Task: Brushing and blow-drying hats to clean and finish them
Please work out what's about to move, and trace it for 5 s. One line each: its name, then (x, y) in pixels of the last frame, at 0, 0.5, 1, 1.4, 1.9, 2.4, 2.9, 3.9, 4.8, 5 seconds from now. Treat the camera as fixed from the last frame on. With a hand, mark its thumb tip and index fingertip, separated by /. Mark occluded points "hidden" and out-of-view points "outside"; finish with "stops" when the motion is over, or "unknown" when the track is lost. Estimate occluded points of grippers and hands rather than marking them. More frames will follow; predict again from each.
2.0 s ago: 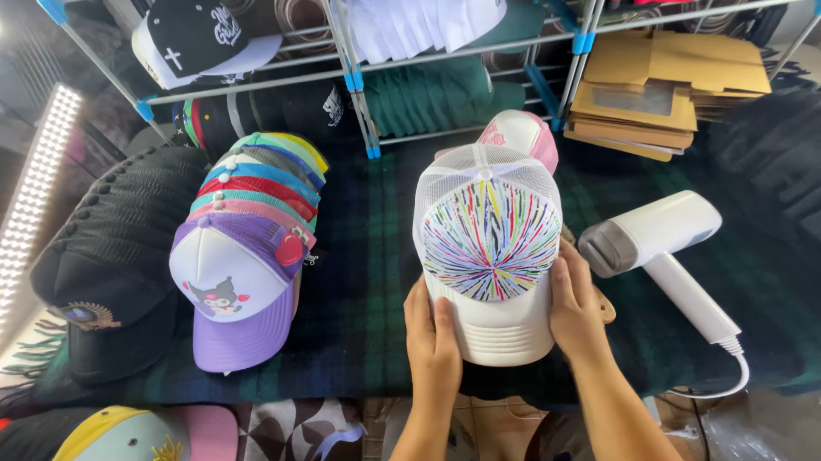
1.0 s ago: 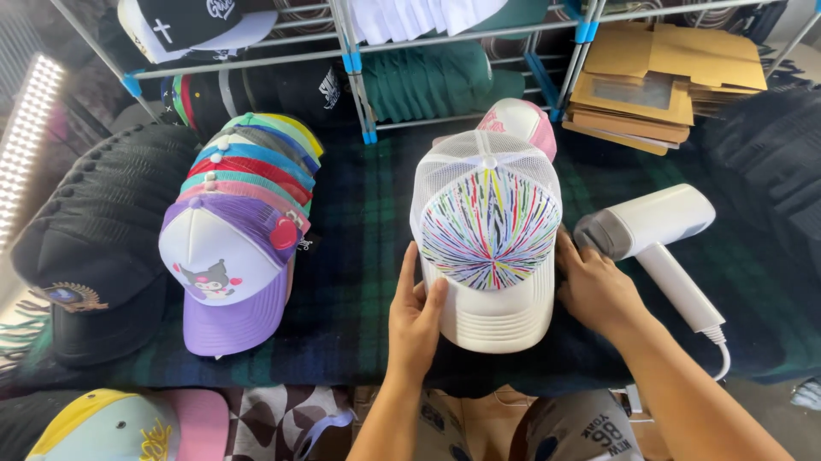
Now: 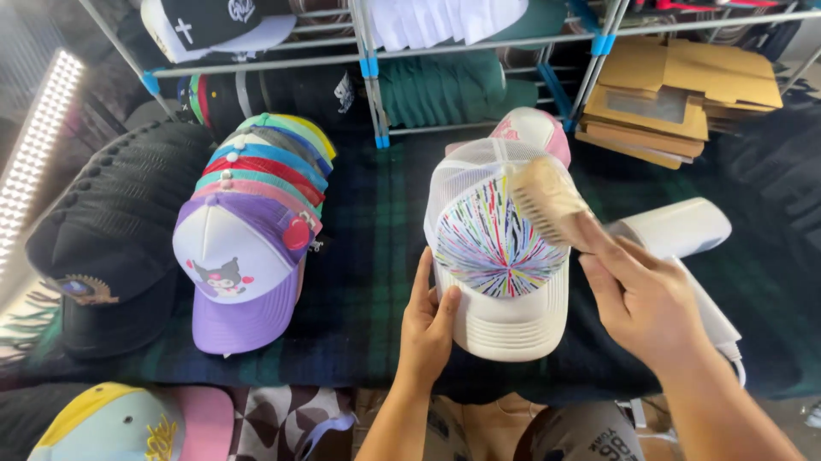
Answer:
wooden bristle brush: (562, 215) (541, 139) (511, 122) (536, 125) (436, 265) (506, 146) (418, 261) (483, 322) (580, 350) (586, 366)
left hand: (454, 291)/(428, 252) (452, 295)/(426, 256) (454, 293)/(429, 251) (454, 297)/(430, 255) (452, 295)/(448, 272) (455, 298)/(432, 257) (379, 286)/(419, 264) (376, 281)/(429, 258) stops
right hand: (592, 259)/(585, 218) (578, 177)/(551, 132) (547, 137)/(520, 116) (564, 138)/(550, 119) (539, 277)/(454, 262) (577, 174)/(521, 145) (442, 280)/(429, 271) (553, 344)/(503, 326) (643, 380)/(603, 347) (645, 387)/(608, 362)

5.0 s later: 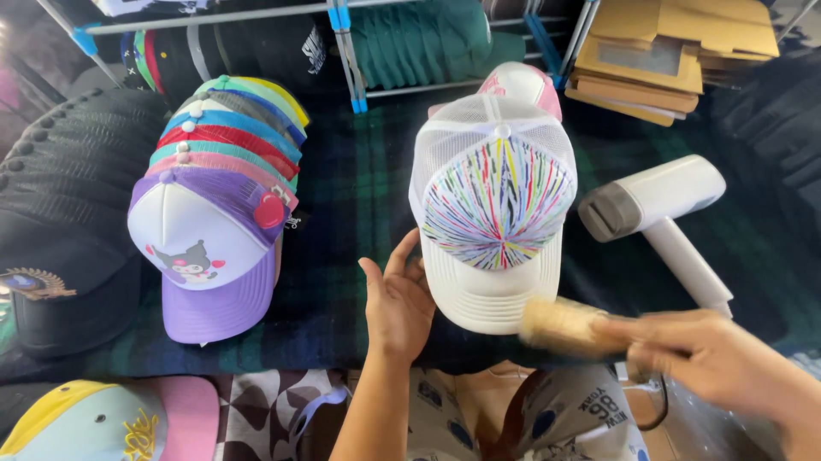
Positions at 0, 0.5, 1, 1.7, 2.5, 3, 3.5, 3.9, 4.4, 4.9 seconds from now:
wooden bristle brush: (577, 330) (579, 239) (562, 288) (522, 283) (590, 231) (576, 50) (565, 69) (482, 78) (417, 111) (393, 120)
left hand: (361, 260)/(418, 231) (439, 274)/(411, 229) (556, 362)/(541, 307) (444, 338)/(507, 288) (568, 234)/(595, 238) (559, 42)/(542, 36) (576, 75)/(555, 35) (468, 66)/(470, 66) (399, 129)/(406, 132) (379, 163)/(380, 134)
right hand: (636, 349)/(599, 326) (570, 285)/(594, 240) (561, 355)/(582, 297) (560, 254)/(562, 217) (560, 286)/(547, 285) (544, 269)/(535, 268) (538, 270)/(528, 280) (534, 271)/(523, 269) (561, 232)/(554, 227) (463, 93)/(455, 93)

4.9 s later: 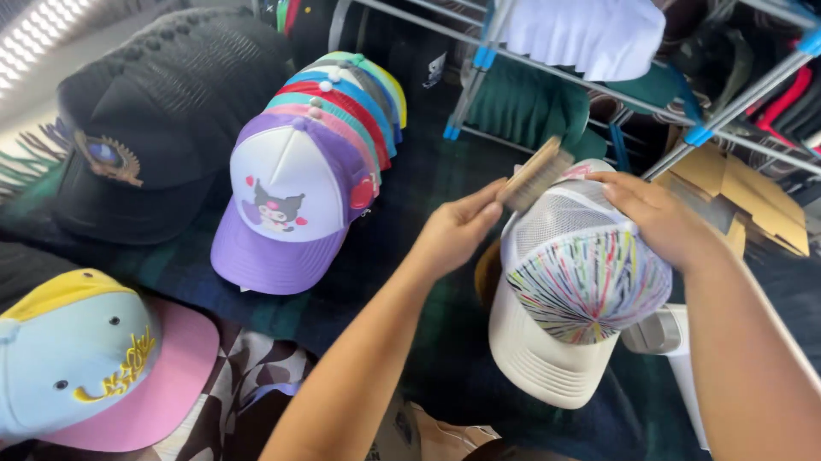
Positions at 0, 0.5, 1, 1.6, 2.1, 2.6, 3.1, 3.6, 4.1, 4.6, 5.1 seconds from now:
wooden bristle brush: (529, 179) (545, 204) (530, 243) (611, 188) (620, 149) (629, 185) (574, 168) (492, 319) (638, 441) (625, 420) (567, 408)
left hand: (498, 210)/(506, 184) (510, 246)/(515, 212) (500, 292)/(494, 249) (532, 217)/(570, 185) (571, 153)/(589, 142) (630, 177)/(596, 187) (549, 175)/(526, 168) (476, 370)/(469, 324) outside/(617, 438) (588, 423)/(573, 421) (515, 420)/(556, 400)
right hand: (606, 188)/(587, 182) (613, 189)/(585, 176) (619, 189)/(592, 175) (671, 227)/(629, 204) (599, 195)/(571, 193) (705, 196)/(680, 184) (752, 176)/(703, 159) (644, 218)/(608, 196) (637, 208)/(593, 188) (631, 206)/(590, 187) (631, 207)/(590, 185)

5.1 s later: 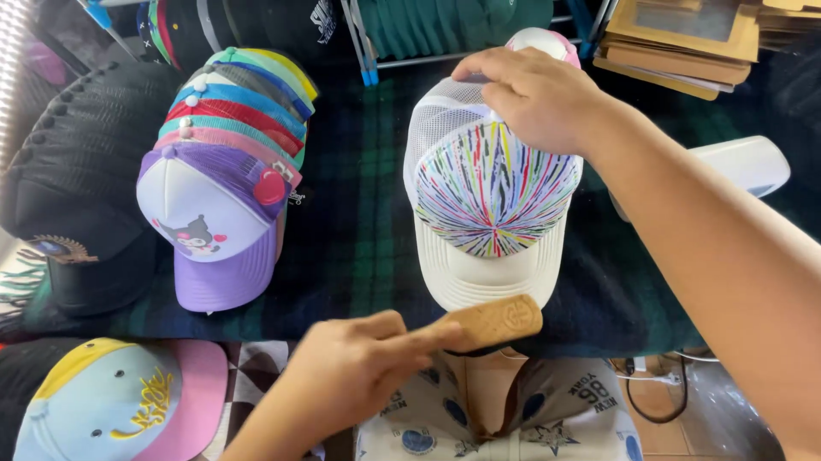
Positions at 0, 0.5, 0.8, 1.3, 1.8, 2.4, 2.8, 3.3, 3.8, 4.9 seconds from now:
wooden bristle brush: (481, 328) (342, 245) (382, 241) (504, 180) (394, 117) (368, 196) (378, 201) (386, 189) (357, 217) (357, 217)
left hand: (423, 357)/(457, 325) (340, 302)/(324, 269) (389, 308)/(369, 270) (442, 250)/(471, 208) (375, 159)/(381, 124) (369, 204)/(365, 207) (375, 217)/(370, 213) (385, 223)/(372, 206) (449, 106)/(474, 93) (405, 191)/(417, 163)
right hand: (496, 85)/(457, 79) (495, 86)/(458, 79) (496, 87)/(461, 79) (506, 85)/(470, 75) (599, 138)/(565, 148) (567, 166)/(555, 170) (567, 165)/(555, 171) (565, 164)/(552, 177) (535, 112)/(515, 87) (596, 128)/(568, 142)

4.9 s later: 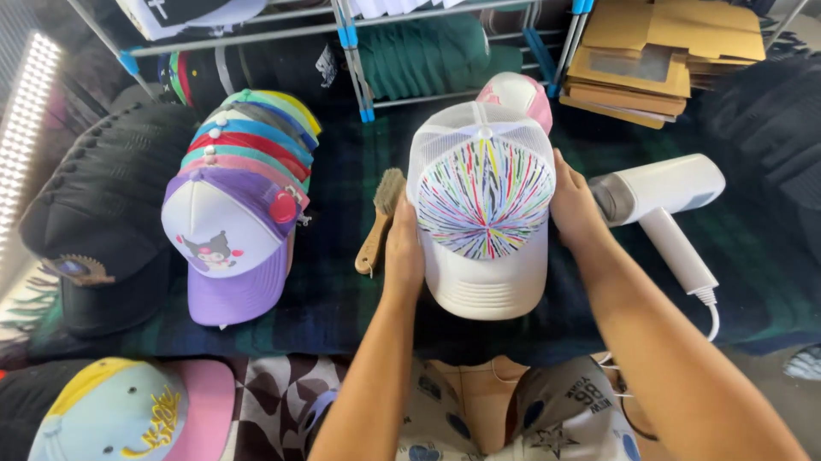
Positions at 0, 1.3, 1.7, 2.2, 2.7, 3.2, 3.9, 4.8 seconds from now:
white handheld steamer dryer: (657, 193) (626, 160) (646, 155) (622, 120) (601, 84) (505, 100) (589, 81) (645, 225)
left hand: (404, 200)/(413, 179) (413, 230)/(408, 204) stops
right hand: (561, 148)/(540, 163) (659, 220)/(632, 231) (696, 202)/(676, 215) (671, 171)/(695, 199) (640, 125)/(655, 140) (544, 119)/(558, 110) (627, 110)/(644, 142) (645, 260)/(612, 274)

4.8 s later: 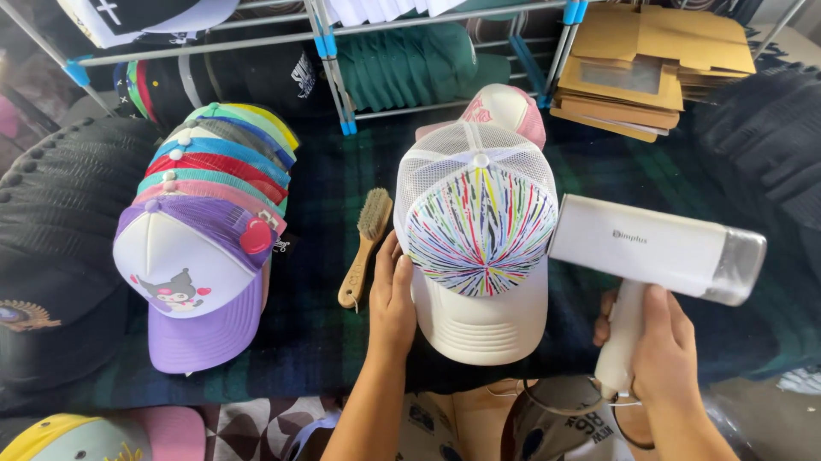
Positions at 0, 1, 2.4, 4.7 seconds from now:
white handheld steamer dryer: (654, 248) (653, 291) (650, 305) hidden
left hand: (402, 257)/(396, 229) (405, 257)/(400, 228) (411, 259)/(425, 259) (411, 260)/(431, 260)
right hand: (655, 285)/(619, 299) (647, 330)/(614, 313) (619, 342)/(601, 335) unknown

